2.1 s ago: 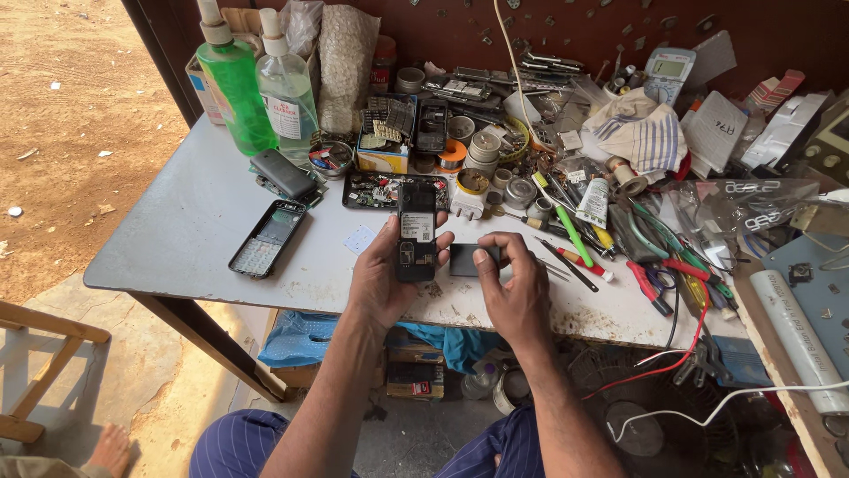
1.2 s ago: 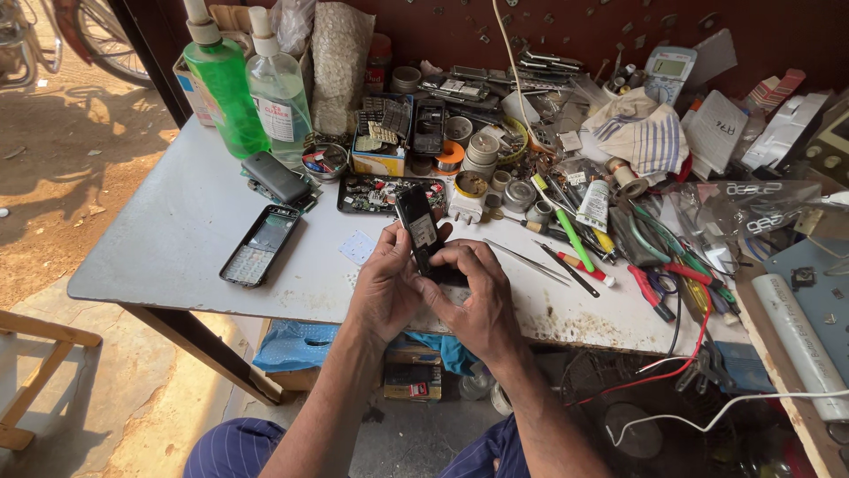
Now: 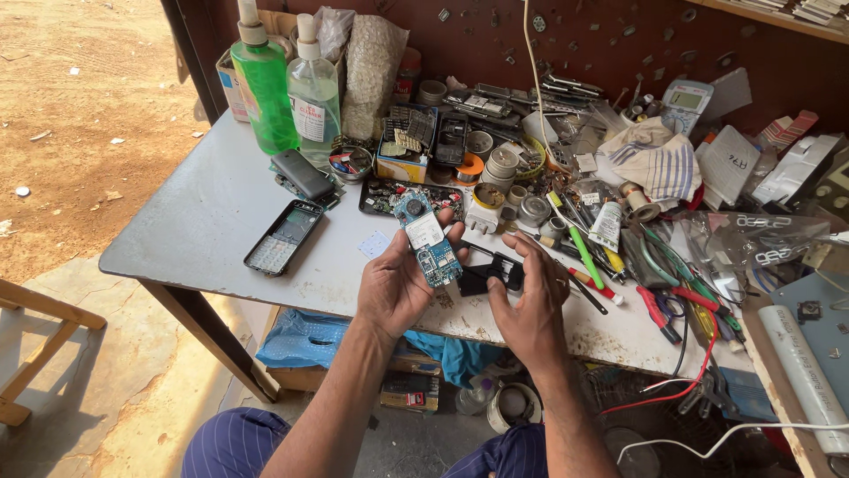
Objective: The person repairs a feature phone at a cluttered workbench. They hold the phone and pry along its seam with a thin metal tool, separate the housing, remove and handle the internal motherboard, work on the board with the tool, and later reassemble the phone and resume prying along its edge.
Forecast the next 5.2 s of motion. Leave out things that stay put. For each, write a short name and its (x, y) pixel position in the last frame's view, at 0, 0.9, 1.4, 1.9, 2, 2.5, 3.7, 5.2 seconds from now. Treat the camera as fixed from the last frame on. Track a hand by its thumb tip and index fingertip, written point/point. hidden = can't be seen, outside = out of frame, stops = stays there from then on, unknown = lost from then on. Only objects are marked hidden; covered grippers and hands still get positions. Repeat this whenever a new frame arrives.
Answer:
blue phone motherboard: (427, 238) (443, 239) (446, 240) (445, 240) (446, 240) (443, 241) (434, 248) (417, 279)
left hand: (396, 227)/(431, 208) (413, 230)/(430, 224) (416, 231)/(434, 224) (417, 232)/(434, 226) (417, 231)/(435, 225) (414, 231)/(431, 227) (420, 241)/(430, 226) (444, 382)/(459, 365)
right hand: (490, 280)/(510, 237) (479, 275)/(480, 256) (482, 273)/(484, 255) (483, 275)/(487, 255) (482, 276)/(486, 255) (476, 277)/(483, 254) (500, 263)/(501, 254) (502, 268)/(506, 260)

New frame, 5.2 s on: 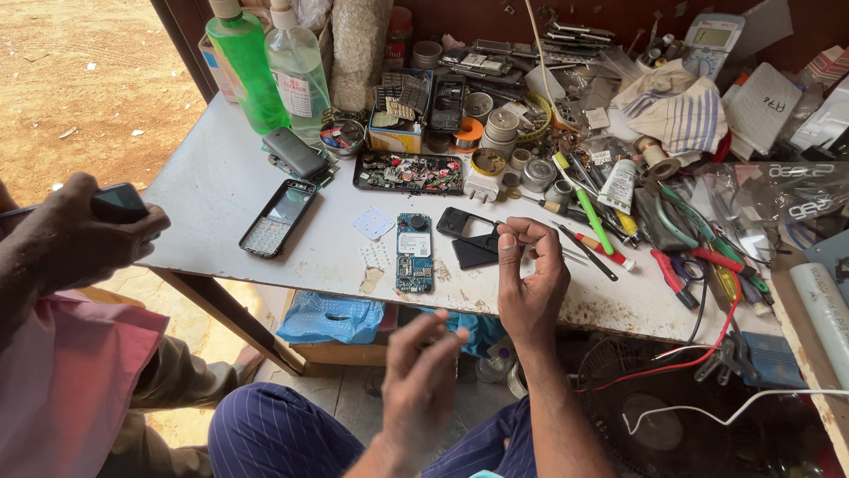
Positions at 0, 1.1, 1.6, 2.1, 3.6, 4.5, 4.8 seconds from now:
left hand: (452, 353)/(465, 336) outside/(481, 410) (483, 437)/(502, 409) (484, 407)/(461, 436) (464, 472)/(478, 451) (457, 456)/(491, 433) (397, 348)/(397, 316)
right hand: (506, 235)/(510, 227) (434, 447)/(437, 405) (467, 402)/(473, 374) (402, 382)/(400, 358) (410, 434)/(376, 423) (418, 421)/(403, 384) (446, 374)/(454, 339)

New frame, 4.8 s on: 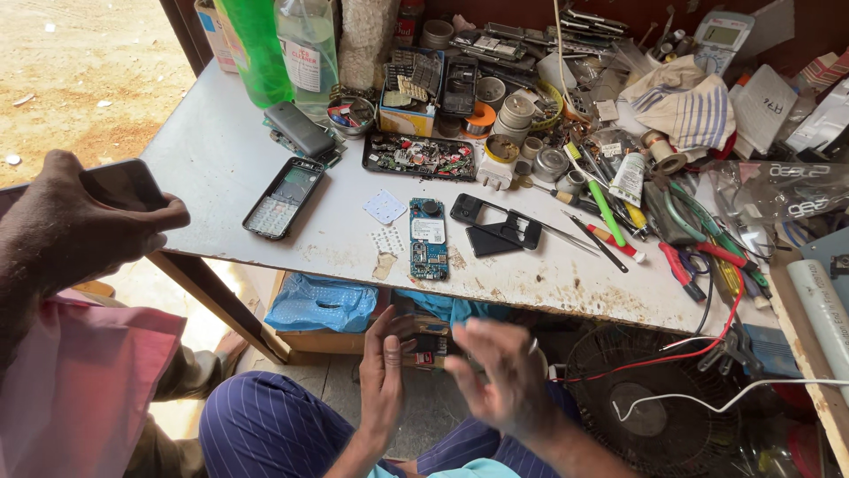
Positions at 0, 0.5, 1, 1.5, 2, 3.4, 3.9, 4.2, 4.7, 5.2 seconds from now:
blue phone motherboard: (428, 239) (429, 244) (451, 295) (448, 329) (462, 310) (454, 207) (455, 208) (460, 209) (444, 193) (442, 189)
thin black metal pry tool: (597, 243) (597, 243) (597, 243) (597, 243) (597, 243) (478, 203) (480, 206) (482, 208) (467, 200) (577, 239)
left hand: (396, 336)/(396, 304) (391, 326)/(415, 303) (404, 298)/(438, 289) (456, 347)/(444, 307) (448, 300)/(458, 278) (441, 194)/(439, 186) (442, 192)/(441, 183) (445, 193)/(449, 185) (428, 183)/(432, 179) (423, 175)/(431, 170)
right hand: (448, 363)/(458, 328) (437, 295)/(444, 272) (474, 348)/(476, 321) (508, 373)/(529, 322) (583, 322)/(640, 252) (473, 213)/(476, 195) (473, 213)/(473, 199) (478, 217)/(473, 203) (463, 206)/(477, 199) (555, 229)/(564, 223)

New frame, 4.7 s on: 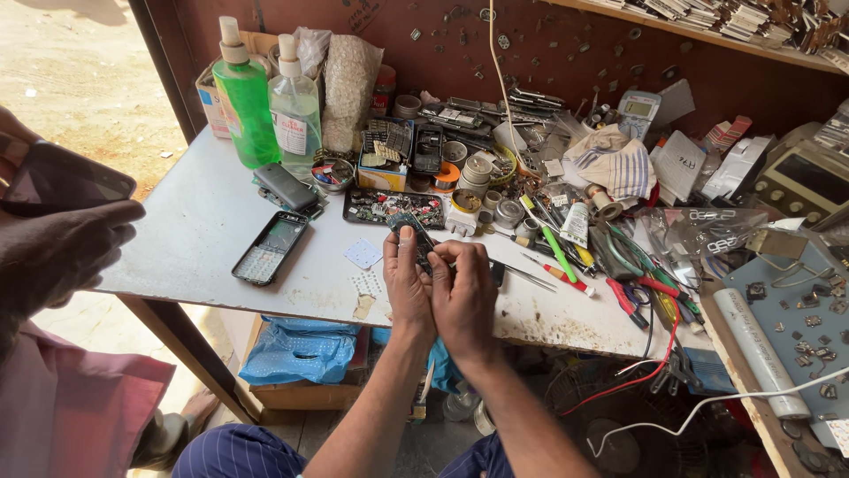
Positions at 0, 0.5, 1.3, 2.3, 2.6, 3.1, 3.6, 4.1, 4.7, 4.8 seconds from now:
blue phone motherboard: (417, 243) (414, 239) (440, 240) (457, 251) (458, 251) (459, 252) (456, 255) stops
thin black metal pry tool: (435, 247) (534, 279) (564, 302) stops
left hand: (402, 233)/(405, 230) (397, 227)/(404, 222) (434, 255)/(422, 223) (427, 250)/(431, 236) (429, 251)/(432, 238) (432, 255)/(432, 242) (428, 254)/(431, 240) (435, 252)/(425, 239) (424, 250)/(425, 237) (427, 252)/(431, 238)
right hand: (434, 253)/(445, 247) (517, 272)/(524, 266) (444, 297)/(481, 237) (468, 292)/(496, 250) (473, 291)/(499, 247) (476, 286)/(501, 243) (466, 299)/(495, 257) (460, 308)/(489, 268) stops

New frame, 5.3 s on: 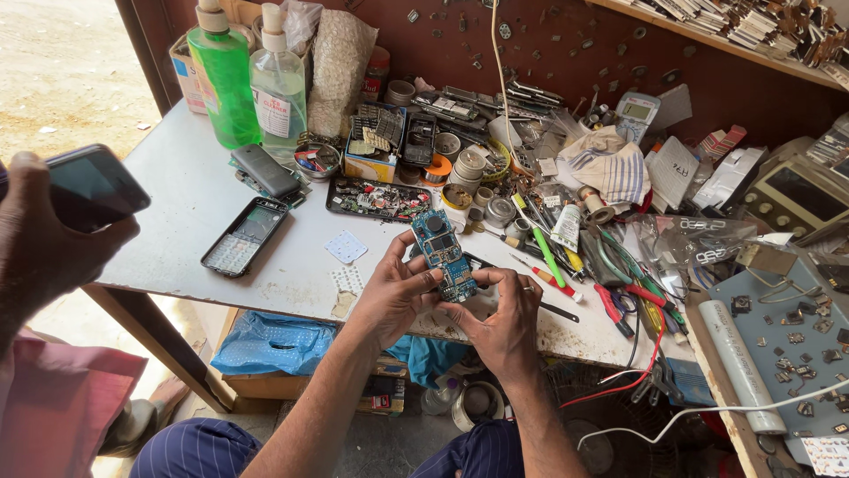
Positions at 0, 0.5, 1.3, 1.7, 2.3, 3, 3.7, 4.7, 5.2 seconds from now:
blue phone motherboard: (443, 255) (441, 256) (441, 259) (441, 256) (440, 256) (440, 254) (437, 250) (429, 253) (439, 289)
left hand: (438, 269)/(427, 231) (435, 273)/(429, 227) (435, 273)/(430, 232) (437, 274)/(431, 228) (434, 274)/(429, 229) (433, 271)/(424, 227) (433, 266)/(428, 222) (426, 269)/(420, 227) (434, 311)/(427, 261)
right hand: (440, 312)/(481, 275) (440, 314)/(471, 279) (438, 318)/(466, 283) (438, 314)/(467, 283) (439, 311)/(466, 282) (441, 306)/(466, 280) (443, 302)/(465, 274) (452, 295)/(468, 278) (490, 280)/(488, 276)

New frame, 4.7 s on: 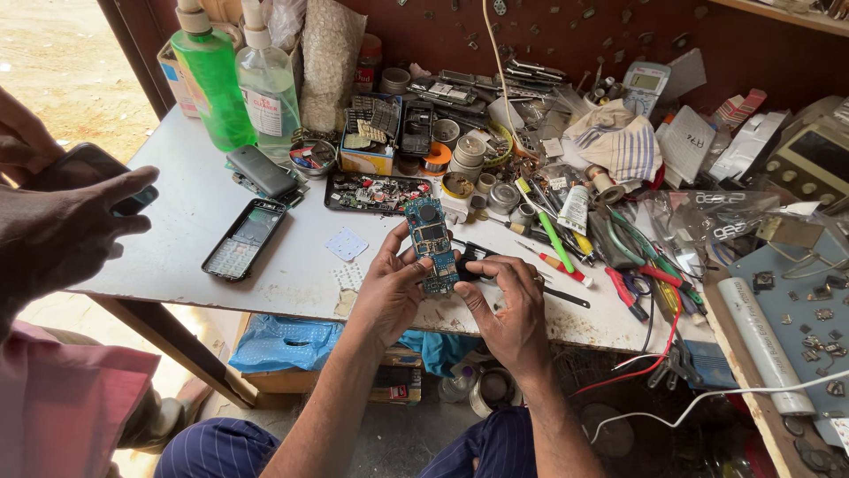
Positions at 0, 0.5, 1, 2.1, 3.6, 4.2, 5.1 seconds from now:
blue phone motherboard: (432, 244) (444, 281) (449, 378) (448, 386) (452, 247) stops
left hand: (430, 260)/(422, 218) (440, 303)/(431, 252) (441, 398)/(438, 342) (447, 407)/(440, 358) (452, 256)/(442, 209) (447, 250)/(438, 207) (452, 248)/(440, 207)
right hand: (458, 286)/(474, 267) (495, 268)/(494, 265) (506, 263)/(499, 262) (505, 261)/(500, 260) (466, 239)/(469, 235) (483, 243)/(486, 222) (479, 257)/(476, 230)

